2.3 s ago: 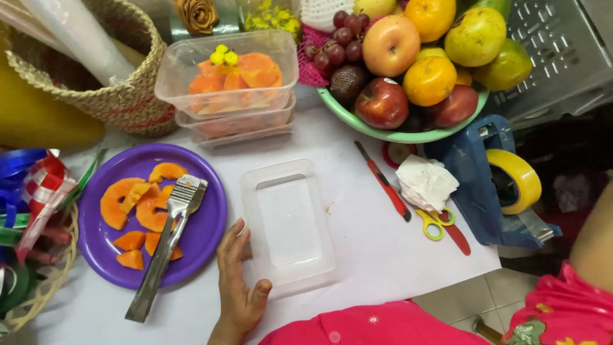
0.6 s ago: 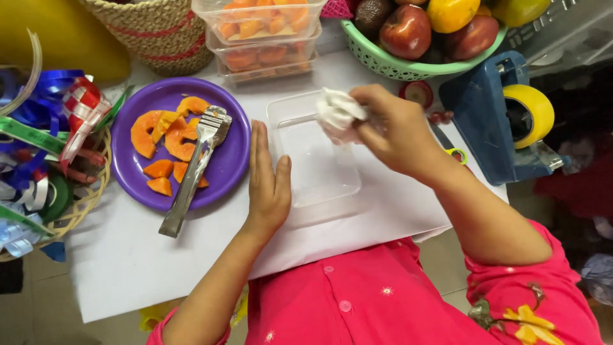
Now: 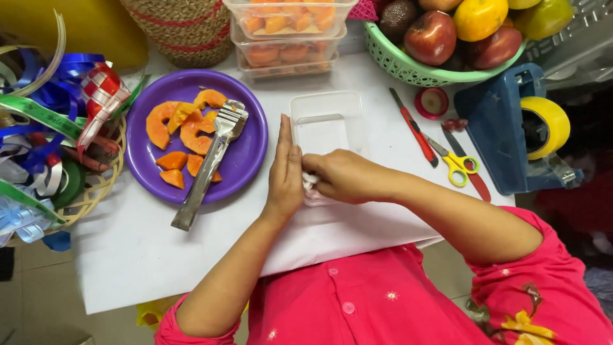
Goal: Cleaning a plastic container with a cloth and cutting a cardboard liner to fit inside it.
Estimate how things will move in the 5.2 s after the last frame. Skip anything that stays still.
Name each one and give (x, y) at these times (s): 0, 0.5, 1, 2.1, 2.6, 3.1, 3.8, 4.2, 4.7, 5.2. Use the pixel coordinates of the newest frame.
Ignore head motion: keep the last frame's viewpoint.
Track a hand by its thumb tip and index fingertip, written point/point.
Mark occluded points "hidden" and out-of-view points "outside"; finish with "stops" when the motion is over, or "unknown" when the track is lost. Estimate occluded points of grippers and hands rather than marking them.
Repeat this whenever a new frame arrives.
empty clear plastic container: (329, 146) (332, 159) (333, 153) (309, 183) (267, 167) (323, 146) (318, 156) (323, 147) (333, 147) (333, 147)
crumpled white cloth: (312, 186) (331, 135) hidden (352, 129) (356, 203) (387, 150) (460, 131) (448, 126) (465, 134) (465, 134)
left hand: (292, 148)/(285, 117) (293, 153)/(282, 114) (294, 156)/(285, 119) (306, 151)/(308, 139) (292, 122)/(292, 120) (297, 130)/(293, 123) (286, 143)/(270, 105) (291, 144)/(279, 106) (299, 142)/(297, 107) (305, 137)/(305, 113)
right hand: (319, 181)/(308, 172) (333, 115)/(335, 124) (347, 182)/(337, 184) (364, 130)/(357, 119) (360, 197)/(351, 194) (407, 159)/(398, 152) (482, 149)/(475, 131) (461, 144)/(462, 131) outside (578, 84)/(572, 84)

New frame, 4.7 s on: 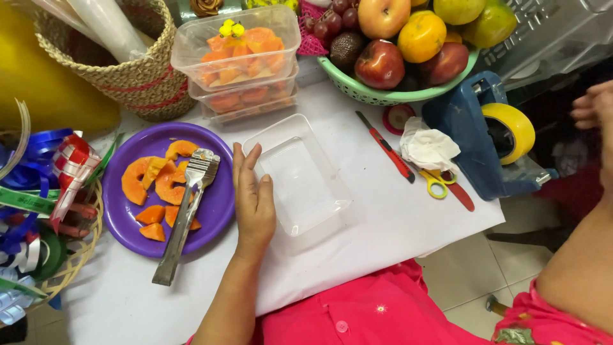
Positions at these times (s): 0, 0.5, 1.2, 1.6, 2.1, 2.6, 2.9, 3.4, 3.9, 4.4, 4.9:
tan cardboard liner: hidden hidden hidden hidden hidden hidden hidden (546, 67) (546, 81) (539, 95) (597, 93)
left hand: (264, 181)/(256, 148) (268, 176)/(265, 152) (273, 177)/(270, 153) (275, 178)/(271, 154) (275, 179)/(273, 155) (274, 179)/(271, 154) (275, 180)/(271, 155) (264, 180)/(261, 151) (263, 180)/(265, 151) (264, 180)/(271, 154) (266, 175)/(261, 147)
right hand: (581, 98)/(577, 89) (544, 75)/(540, 76) (539, 60)/(544, 59) (536, 65)/(546, 44) (537, 56)/(541, 61) (522, 74)/(534, 56) (526, 64)/(535, 52) (556, 71)/(558, 52) outside/(607, 71) (563, 86)/(569, 83) outside

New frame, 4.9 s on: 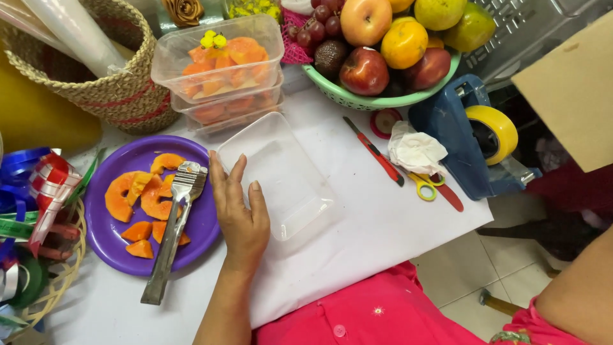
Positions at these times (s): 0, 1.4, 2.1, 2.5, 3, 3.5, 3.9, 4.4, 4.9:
empty clear plastic container: (276, 179) (292, 183) stops
red utility knife: (374, 152) (361, 142) (342, 226) (328, 240) (329, 239) (332, 224) (340, 214) (341, 204) (338, 199)
tan cardboard liner: (573, 91) (270, 193) (242, 180) (238, 179) (241, 179) (242, 176) (255, 174) (251, 173) (260, 175)
left hand: (249, 184)/(244, 156) (255, 195)/(205, 160) (230, 186)/(188, 168) (227, 187)/(183, 170) (228, 187)/(183, 170) (235, 188)/(176, 170) (272, 200)/(242, 173) (279, 202)/(255, 176) (285, 206)/(264, 181)
right hand: (606, 119)/(599, 105) (374, 155)/(372, 143) (361, 233)/(344, 219) (346, 246)/(330, 237) (346, 244)/(331, 235) (347, 236)/(334, 223) (351, 227)/(341, 213) (348, 213)/(340, 203) (346, 205)/(339, 198)

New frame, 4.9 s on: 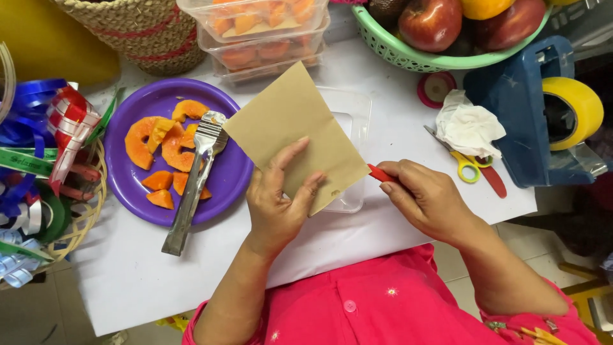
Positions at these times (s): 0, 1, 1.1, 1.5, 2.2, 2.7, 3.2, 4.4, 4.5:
red utility knife: (380, 173) (381, 159) (374, 156) (371, 144) (380, 128) (381, 127) (389, 123) (397, 106) (386, 100)
tan cardboard liner: (297, 137) (309, 146) (312, 148) (312, 152) (312, 154) (327, 160) (333, 165) (329, 162) (331, 157)
left hand: (322, 175)/(301, 144) (331, 183)/(316, 150) (332, 183)/(317, 150) (331, 185)/(315, 147) (330, 188)/(302, 136) (338, 196)/(318, 143) (342, 201)/(328, 147) (308, 180)/(314, 136) (301, 169)/(285, 115)
right hand: (388, 180)/(379, 172) (387, 163)/(375, 156) (382, 161)/(370, 154) (380, 148)/(368, 142) (385, 135)/(373, 129) (386, 130)/(375, 128) (395, 127)/(382, 124) (382, 143)/(375, 113) (363, 143)/(359, 107)

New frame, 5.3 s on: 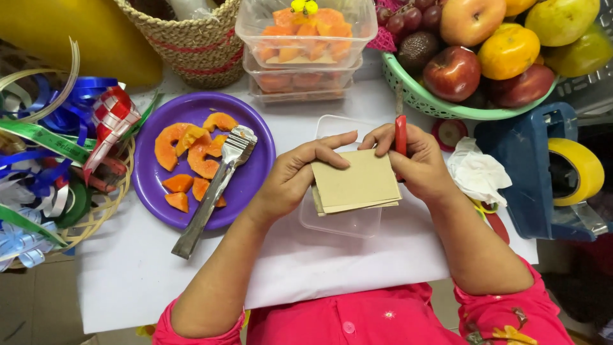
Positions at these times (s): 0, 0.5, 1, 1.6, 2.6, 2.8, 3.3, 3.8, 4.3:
red utility knife: (400, 132) (416, 124) (402, 141) (420, 126) (417, 132) (419, 133) (403, 133) (399, 124) (389, 142)
tan cardboard liner: (355, 180) (349, 159) (356, 167) (361, 148) (366, 166) (366, 166) (346, 144) (316, 119) (300, 113)
left hand: (316, 170)/(344, 165) (333, 163)/(320, 115) (342, 171)/(323, 110) (345, 165)/(348, 173) (344, 170)/(347, 176) (345, 170)/(348, 174) (330, 155)/(337, 158) (313, 140)/(315, 134) (292, 125)/(295, 124)
right hand: (379, 160)/(377, 155) (391, 141)/(387, 137) (373, 159)/(372, 149) (384, 140)/(387, 132) (387, 141)/(387, 142) (389, 138)/(386, 140) (378, 146)/(379, 148) (404, 136)/(382, 136) (395, 148)/(392, 137)

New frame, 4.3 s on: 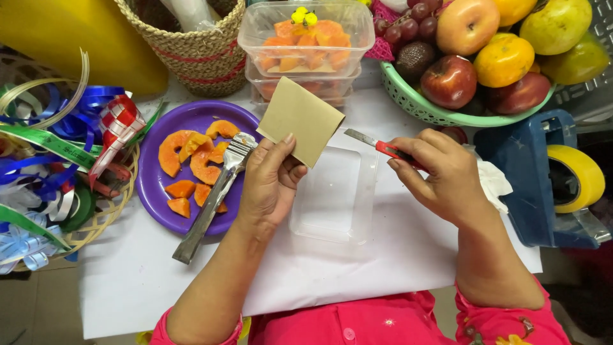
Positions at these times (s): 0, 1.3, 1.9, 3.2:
red utility knife: (388, 149) (374, 149) hidden (370, 158)
tan cardboard liner: (301, 122) (318, 130) (312, 142) (310, 149)
left hand: (292, 134)/(295, 133) (313, 147)/(314, 144) (313, 154)/(315, 138) (331, 158)/(330, 150)
right hand: (394, 156)/(390, 145) (379, 161)/(364, 129) (381, 162)/(358, 135) (377, 165)/(367, 149)

